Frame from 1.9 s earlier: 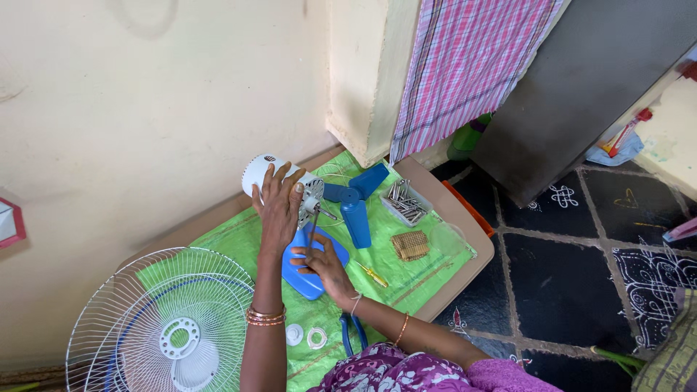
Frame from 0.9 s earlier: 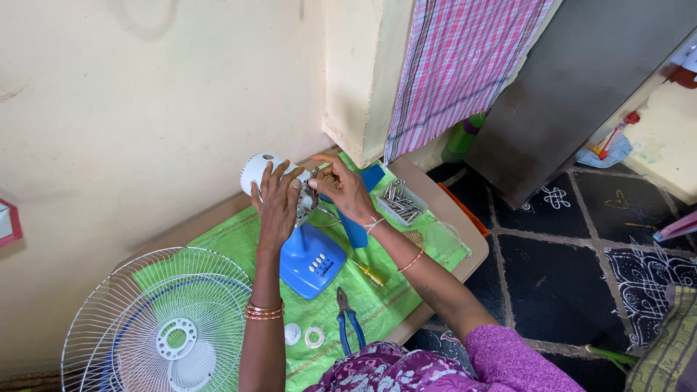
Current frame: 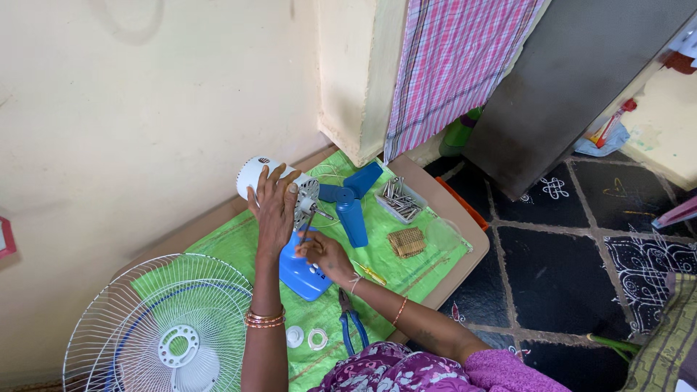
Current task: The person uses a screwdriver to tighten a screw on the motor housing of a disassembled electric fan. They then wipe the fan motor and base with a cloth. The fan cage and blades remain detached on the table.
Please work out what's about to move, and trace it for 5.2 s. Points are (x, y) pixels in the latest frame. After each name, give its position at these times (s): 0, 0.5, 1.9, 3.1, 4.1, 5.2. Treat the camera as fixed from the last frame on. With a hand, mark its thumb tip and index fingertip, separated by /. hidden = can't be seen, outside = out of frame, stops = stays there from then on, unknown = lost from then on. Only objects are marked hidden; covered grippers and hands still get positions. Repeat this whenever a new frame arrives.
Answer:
right hand: (304, 249)/(299, 234) (293, 239)/(309, 229) (295, 260)/(292, 253) (303, 209)/(298, 184) (300, 259)/(292, 252) (305, 208)/(295, 195)

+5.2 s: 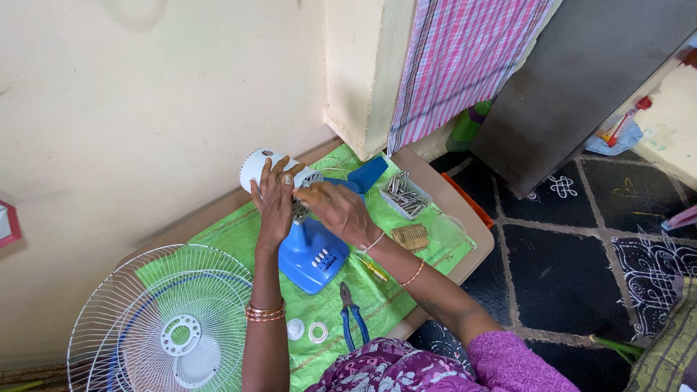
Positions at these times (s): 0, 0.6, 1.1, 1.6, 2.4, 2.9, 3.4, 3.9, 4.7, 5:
small metal spanner: hidden (321, 213) (311, 225) (321, 186) (313, 225) (320, 215) (327, 206) (312, 224) (330, 247) (368, 289)
left hand: (285, 175)/(303, 164) (292, 176)/(303, 166) (291, 175)/(302, 165) (292, 179)/(301, 167) (296, 178)/(305, 167) (292, 177)/(305, 167) (293, 177)/(305, 166) (295, 177)/(305, 166) (309, 183)/(305, 167) (324, 208)/(306, 166)
right hand: (307, 203)/(298, 189) (330, 211)/(320, 208) (295, 249)/(301, 241) (313, 191)/(315, 168) (301, 253)/(314, 226) (312, 208)/(317, 192) (336, 203)/(329, 199) (298, 248)/(300, 255) (331, 263)/(321, 277) (368, 300)/(365, 302)

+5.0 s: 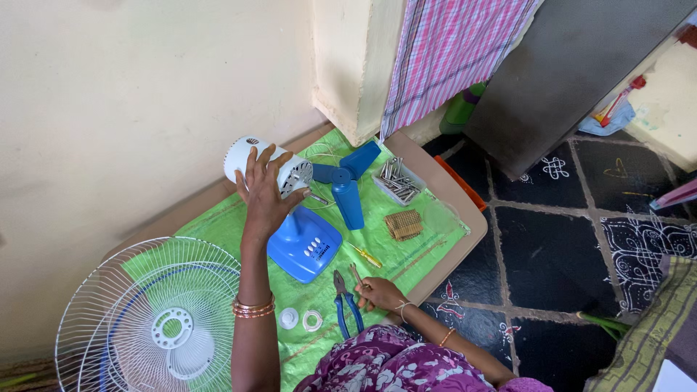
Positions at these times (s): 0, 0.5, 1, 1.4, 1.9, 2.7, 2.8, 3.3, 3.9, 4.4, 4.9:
small metal spanner: (358, 279) (364, 288) (364, 288) (364, 288) (364, 288) (364, 288) (364, 288) (364, 288) (363, 284) (369, 288) (369, 288)
left hand: (310, 198)/(290, 156) (303, 208)/(290, 157) (298, 205)/(288, 156) (297, 205)/(288, 157) (298, 204)/(287, 157) (297, 205)/(286, 158) (297, 204)/(286, 158) (294, 204)/(285, 158) (299, 209)/(285, 157) (295, 211)/(281, 160) (294, 215)/(230, 204)
right hand: (358, 289)/(356, 291) (340, 234)/(342, 212) (306, 199)/(313, 196) (312, 194)/(316, 204) (309, 199)/(317, 191) (313, 187)/(313, 199) (310, 195)/(317, 194) (309, 187)/(306, 202) (359, 285)/(355, 290) (390, 244)/(395, 223) (395, 238)/(396, 225)

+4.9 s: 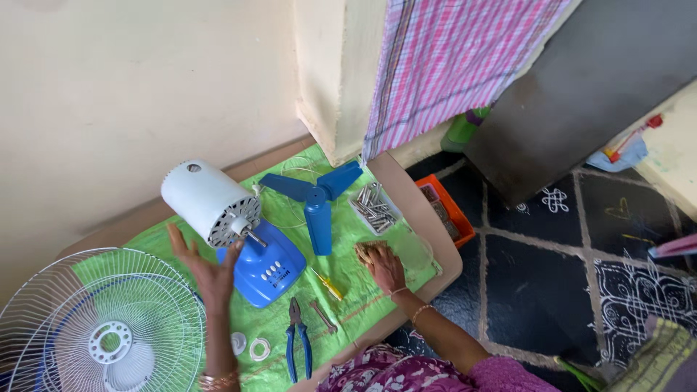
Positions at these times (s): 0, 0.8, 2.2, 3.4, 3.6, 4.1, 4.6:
brown checked cloth: (371, 253) (355, 292) (307, 319) (276, 199) (273, 209) (267, 230) (276, 238)
left hand: (244, 243)/(173, 227) (345, 296)/(335, 278) (298, 313)/(294, 294) (235, 157)/(210, 152) (240, 166)/(218, 159) (244, 175)/(222, 159) (243, 176)/(224, 161)
right hand: (367, 265)/(370, 251) (349, 287)/(344, 278) (310, 321)/(289, 307) (276, 213)/(273, 201) (255, 220)/(249, 213) (262, 236)/(261, 229) (263, 231)/(260, 225)

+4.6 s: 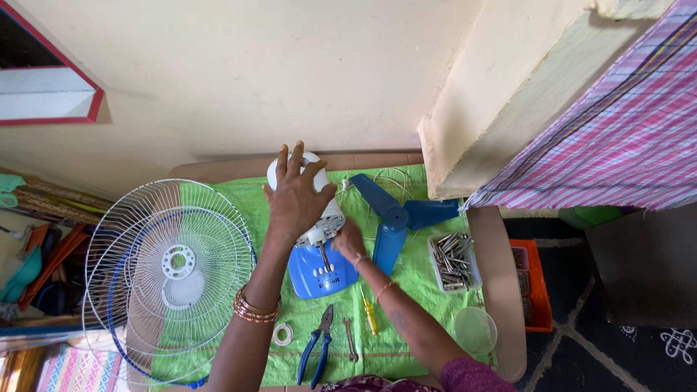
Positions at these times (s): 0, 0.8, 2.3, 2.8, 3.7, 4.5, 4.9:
brown checked cloth: (338, 255) (349, 273) (289, 228) (304, 281) (308, 265) (299, 271) (345, 268)
left hand: (333, 187)/(322, 163) (335, 188)/(324, 163) (307, 351)/(306, 340) (311, 332)/(307, 319) (334, 300)/(315, 281) (336, 312)/(316, 283) (333, 310)/(317, 281)
right hand: (330, 225)/(330, 218) (359, 276)/(352, 268) (290, 238)/(285, 230) (306, 303)/(294, 291) (318, 269)/(306, 265) (303, 275)/(294, 275) (352, 274)/(341, 271)

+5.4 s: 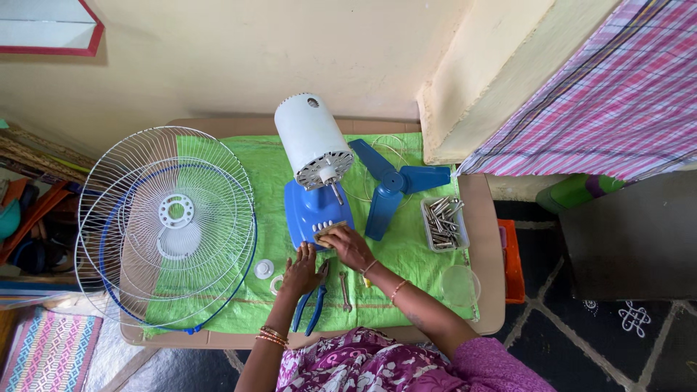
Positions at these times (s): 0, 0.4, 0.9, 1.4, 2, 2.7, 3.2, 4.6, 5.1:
brown checked cloth: (327, 235) (326, 216) (339, 221) (342, 211) (301, 187) (342, 225) (316, 238) (308, 232) (298, 225)
left hand: (324, 270)/(309, 242) (324, 273)/(311, 244) (323, 258)/(302, 233) (327, 251)/(297, 223) (334, 255)/(302, 226) (328, 247)/(298, 218) (297, 242)/(300, 215) (313, 261)/(307, 242) (310, 264)/(309, 242)
right hand: (332, 242)/(323, 236) (330, 216)/(325, 213) (349, 226)/(340, 217) (348, 212)/(343, 205) (322, 171)/(320, 160) (350, 231)/(341, 224) (322, 248)/(312, 240) (315, 233)/(301, 232) (305, 229)/(295, 223)

